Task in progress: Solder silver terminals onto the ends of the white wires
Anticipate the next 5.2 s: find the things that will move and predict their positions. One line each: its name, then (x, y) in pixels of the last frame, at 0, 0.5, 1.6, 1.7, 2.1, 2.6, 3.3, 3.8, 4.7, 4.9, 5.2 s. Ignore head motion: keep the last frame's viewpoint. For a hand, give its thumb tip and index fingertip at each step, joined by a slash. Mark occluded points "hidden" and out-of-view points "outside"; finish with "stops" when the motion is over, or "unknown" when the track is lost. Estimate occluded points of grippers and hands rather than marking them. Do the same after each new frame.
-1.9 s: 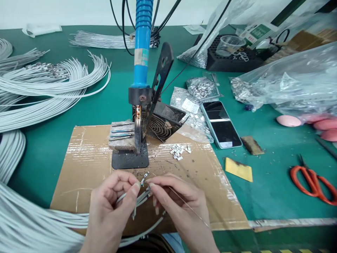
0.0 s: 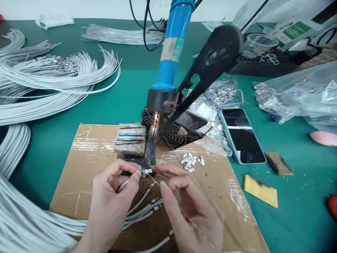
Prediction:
thin solder wire: (180, 208) (179, 202) (182, 205) (182, 205) (182, 205) (182, 204) (182, 202) stops
right hand: (166, 181)/(166, 198) (163, 178)/(167, 195) (164, 179)/(167, 195) (163, 179)/(167, 195) (163, 178)/(165, 195) (162, 178)/(164, 194) stops

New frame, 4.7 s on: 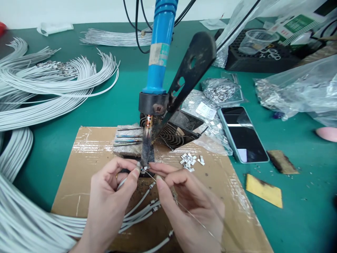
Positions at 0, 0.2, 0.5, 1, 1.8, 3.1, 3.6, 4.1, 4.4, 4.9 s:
white wire with silver terminal: (129, 178) (129, 178) (129, 178) (129, 178) (129, 179) (131, 181) (144, 205) (106, 171) (113, 180) (115, 168)
thin solder wire: (178, 202) (178, 202) (178, 202) (178, 203) (178, 203) (202, 213) outside (196, 209) (191, 216) hidden
yellow cleaning sponge: (264, 190) (264, 190) (264, 190) (264, 190) (264, 190) (264, 190) (256, 190) (143, 174) (141, 182) (204, 182)
left hand: (138, 167)/(137, 173) (138, 167)/(138, 173) (138, 167)/(138, 173) (138, 167)/(138, 173) (140, 169)/(138, 175) (138, 172)/(137, 180) (145, 201)/(137, 204) (132, 171)/(126, 158) (135, 178)/(135, 173) (118, 166)/(116, 172)
right hand: (159, 176)/(162, 193) (158, 176)/(162, 194) (158, 176)/(162, 194) (157, 176)/(161, 194) (157, 176)/(160, 192) (178, 173)/(174, 178) (269, 185)/(278, 194) (158, 167)/(168, 174) (157, 179)/(163, 189) (215, 181)/(233, 191)

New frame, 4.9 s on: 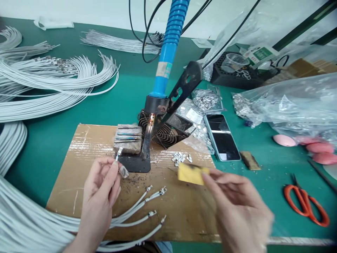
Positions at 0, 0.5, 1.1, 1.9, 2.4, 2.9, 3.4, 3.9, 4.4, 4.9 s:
white wire with silver terminal: (116, 162) (127, 179) (127, 177) (128, 178) (130, 179) (126, 176) (126, 174) stops
thin solder wire: hidden hidden (173, 196) (167, 196) (170, 193) (177, 183) (173, 193) (170, 193) stops
yellow cleaning sponge: (192, 174) (231, 179) stops
left hand: (120, 160)/(117, 165) (139, 174)/(135, 176) (135, 169)/(136, 174) (140, 171)/(138, 173) (141, 172)/(139, 175) (138, 169)/(135, 172) (136, 166)/(135, 171) (137, 165)/(135, 170) (138, 165)/(136, 169) (136, 167)/(137, 170)
right hand: (200, 173)/(214, 182) (223, 184)/(218, 170) (158, 175)/(159, 188) (153, 176)/(145, 167) (154, 171)/(146, 169) (171, 170)/(163, 178) (168, 172)/(161, 184) (155, 171)/(157, 183) (154, 170)/(155, 180) (155, 171)/(155, 180)

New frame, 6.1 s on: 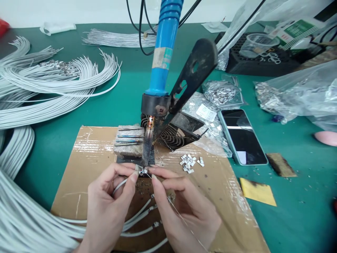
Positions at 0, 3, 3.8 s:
smartphone in light blue case: (243, 137) (275, 131) (293, 131)
right hand: (155, 179)/(155, 191) (234, 132)/(258, 126) (238, 136)/(269, 123)

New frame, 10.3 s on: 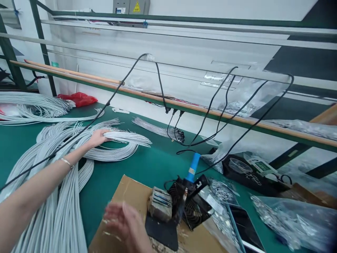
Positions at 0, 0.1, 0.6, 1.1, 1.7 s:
bundle of white wires: (103, 136) (96, 139) (92, 168) (88, 174) (86, 177)
left hand: (114, 137)/(114, 133) (108, 141)/(108, 137) (96, 167)/(99, 162) (94, 157)/(99, 150) (98, 168)/(98, 165)

